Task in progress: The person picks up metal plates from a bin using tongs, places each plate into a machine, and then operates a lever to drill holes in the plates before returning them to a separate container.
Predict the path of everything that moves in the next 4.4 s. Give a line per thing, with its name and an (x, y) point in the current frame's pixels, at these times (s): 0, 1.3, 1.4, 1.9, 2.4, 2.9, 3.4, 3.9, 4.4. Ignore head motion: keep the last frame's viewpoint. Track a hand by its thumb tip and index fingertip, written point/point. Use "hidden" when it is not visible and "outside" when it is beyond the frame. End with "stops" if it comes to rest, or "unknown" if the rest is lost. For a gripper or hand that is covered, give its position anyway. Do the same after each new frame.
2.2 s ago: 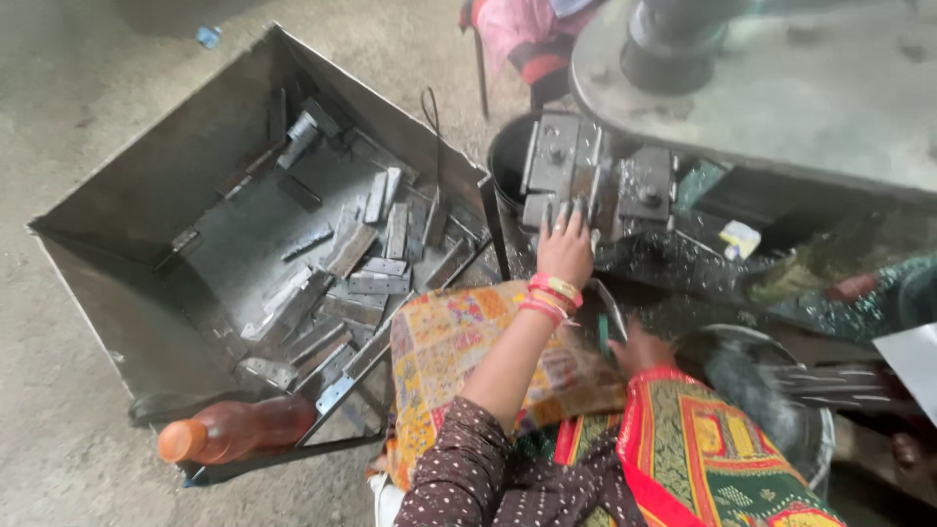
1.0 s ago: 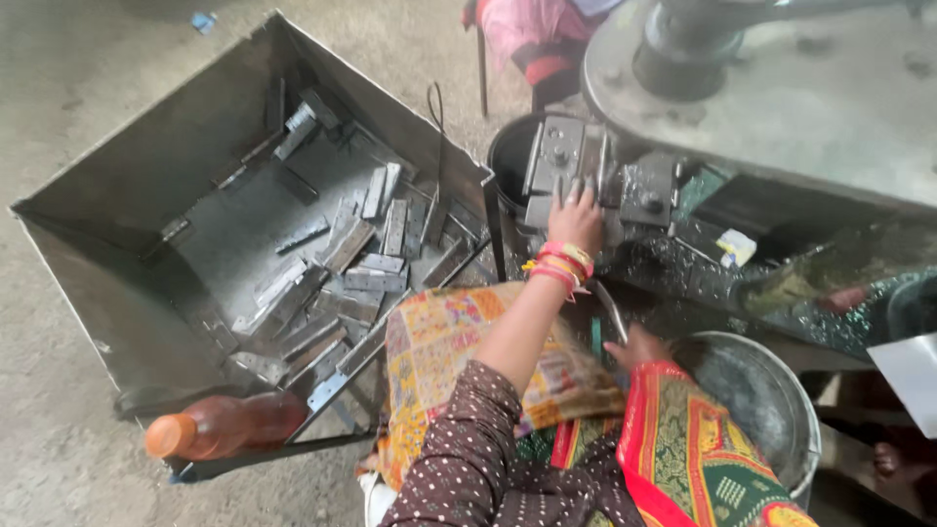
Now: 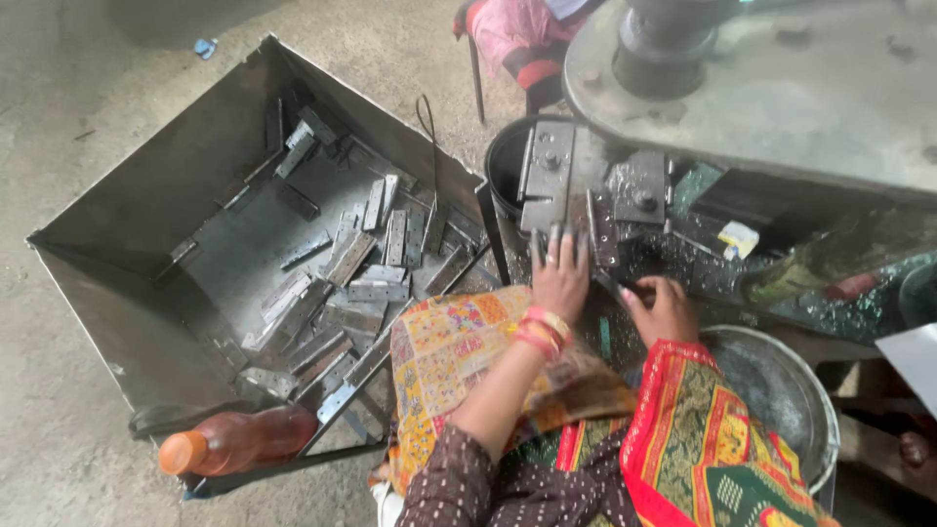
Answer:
metal lever handle: (616, 288) (612, 285) (610, 282) (614, 290) (613, 301) (613, 312) (615, 308) (615, 286) (613, 300)
steel hinge plate: (591, 227) (589, 198) (587, 187) (584, 195) (583, 189) (585, 180) (589, 161) (583, 159) (583, 143)
left hand: (582, 264)/(581, 239) (594, 229)/(584, 203) (590, 225)/(583, 202) (583, 232)/(577, 210) (580, 232)/(576, 209) (592, 231)/(584, 217) (594, 212)/(590, 195) (591, 215)/(579, 204) (587, 193)/(581, 186)
right hand: (625, 291)/(643, 281) (627, 290)/(641, 282) (623, 296)/(640, 287) (609, 324)/(639, 309) (608, 330)/(636, 322) (609, 342)/(634, 341) (612, 338)/(637, 336) (608, 316)/(637, 311) (611, 327)/(635, 328)

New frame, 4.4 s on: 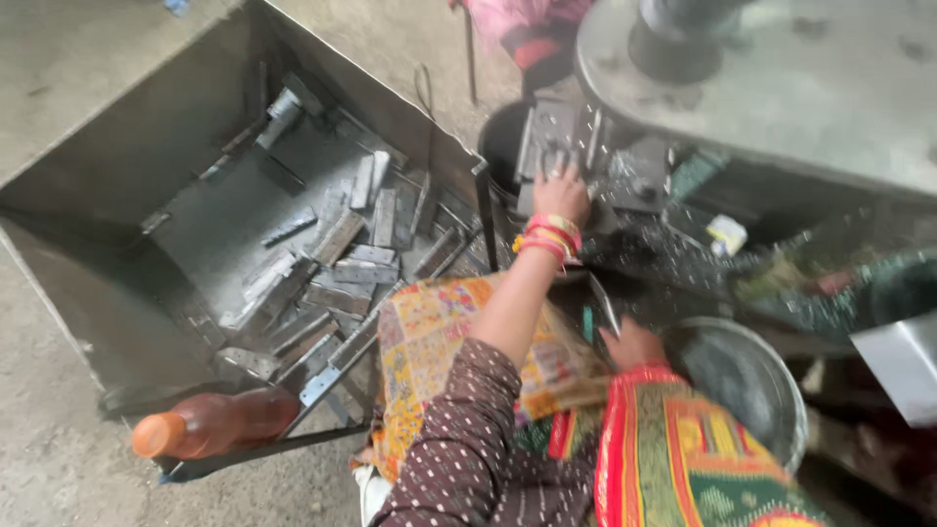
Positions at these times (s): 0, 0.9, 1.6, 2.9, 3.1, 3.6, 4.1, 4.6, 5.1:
metal lever handle: (605, 303) (611, 299) (629, 301) (606, 309) (597, 326) (606, 312) (605, 294) (602, 296) (605, 302)
steel hinge plate: (373, 255) (348, 277) (358, 260) (582, 206) (578, 207) (580, 182) (582, 170) (579, 164) (583, 159)
left hand: (586, 194)/(581, 186) (371, 277)/(375, 275) (380, 262)/(385, 259) (580, 234)/(576, 207) (580, 244)/(575, 221) (582, 222)/(577, 200) (584, 208)/(581, 196) (577, 201)/(577, 188) (587, 195)/(582, 182)
right hand: (601, 330)/(625, 332) (607, 327)/(638, 326) (618, 329)/(645, 324) (599, 335)/(626, 334) (596, 353)/(617, 355) (601, 341)/(624, 336) (598, 328)/(628, 325) stops

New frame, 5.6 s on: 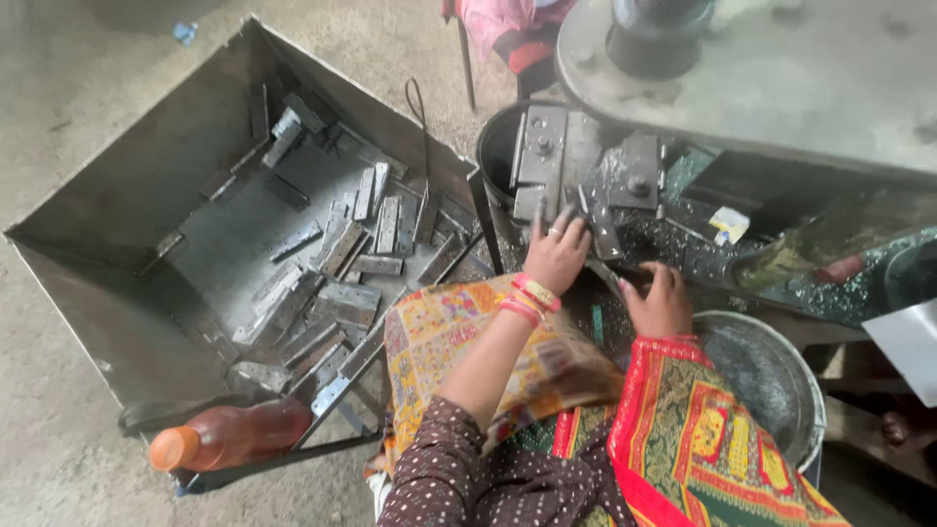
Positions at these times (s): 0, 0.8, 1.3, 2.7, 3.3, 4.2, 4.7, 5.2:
metal lever handle: (611, 280) (611, 275) (608, 300) (614, 292) (622, 291) (610, 278) (607, 277) (616, 279)
steel hinge plate: (591, 220) (564, 184) (582, 180) (583, 148) (591, 141) hidden hidden hidden
steel hinge plate: (387, 224) (387, 224) (387, 224) (387, 224) (387, 224) (373, 228) (364, 250) (575, 236)
left hand: (582, 240)/(584, 225) (551, 220)/(538, 188) (591, 222)/(580, 199) (591, 193)/(586, 181) (589, 194)/(582, 183) (376, 236)/(372, 225) (374, 241)/(351, 241) (554, 253)/(542, 234)
right hand: (624, 282)/(648, 266) (621, 285)/(640, 268) (606, 329)/(630, 325) (608, 318)/(636, 313) (620, 323)/(649, 320) (628, 278)/(649, 270) stops

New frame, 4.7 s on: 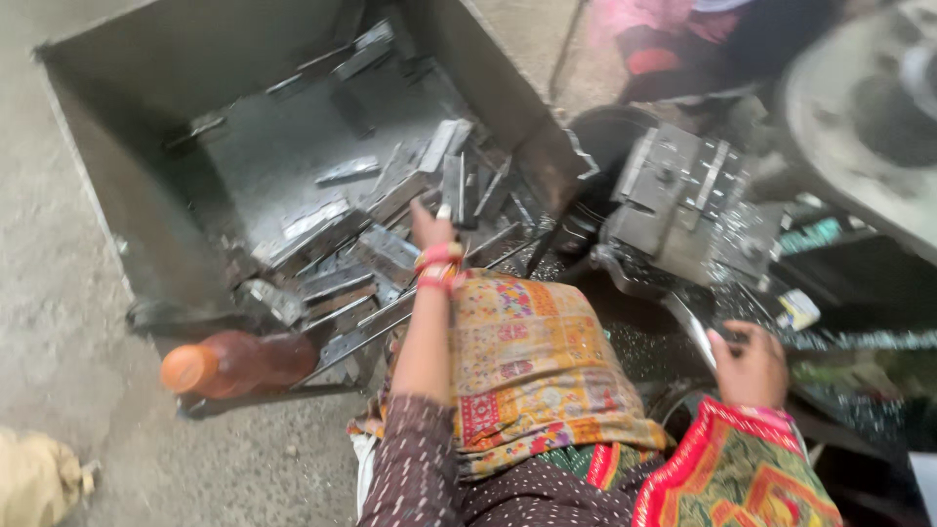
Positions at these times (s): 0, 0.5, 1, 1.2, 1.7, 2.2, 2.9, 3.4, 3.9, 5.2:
metal lever handle: (691, 325) (704, 331) (710, 333) (710, 333) (707, 332) (704, 330) (696, 324) (667, 345) (662, 347) (678, 338)
steel hinge plate: (432, 208) (677, 274) (718, 251) (715, 257) (712, 243) (706, 229) (706, 222) (709, 229) (710, 209) (715, 193)
left hand: (446, 203)/(421, 194) (645, 282)/(637, 259) (693, 302)/(725, 274) (683, 313)/(705, 287) (693, 286)/(702, 252) (686, 266)/(685, 244) (683, 269)/(683, 250) (686, 270)/(684, 250) (687, 266)/(682, 251) (693, 240)/(691, 228)
right hand: (711, 334)/(729, 330) (720, 337)/(738, 330) (724, 335)/(740, 330) (726, 334)/(740, 329) (724, 334)/(737, 329) (721, 336)/(735, 329) (709, 341)/(729, 332) (652, 380)/(681, 373) (654, 378)/(674, 381) (675, 360)/(697, 360)

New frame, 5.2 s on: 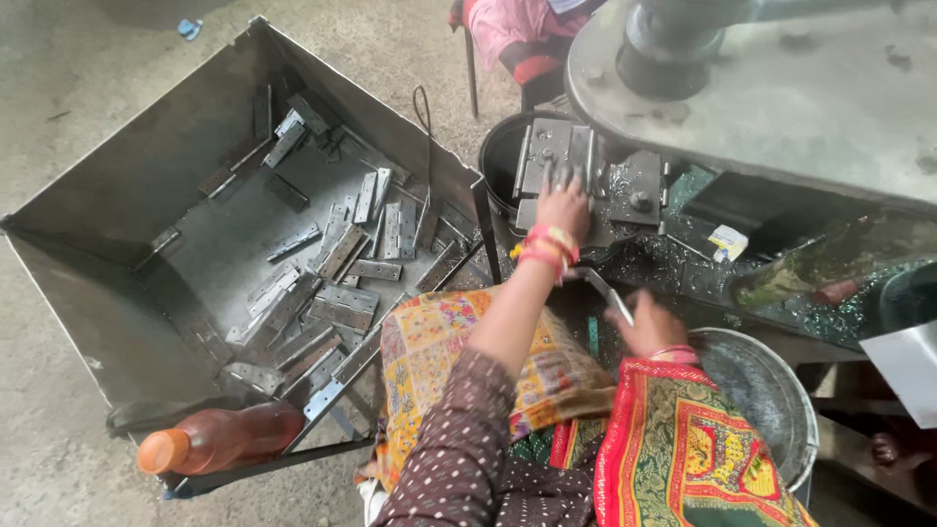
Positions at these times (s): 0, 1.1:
steel hinge plate: (581, 158) (536, 192)
left hand: (582, 204)/(581, 194) (546, 233)/(529, 208)
right hand: (612, 316)/(635, 310) (605, 305)/(623, 288)

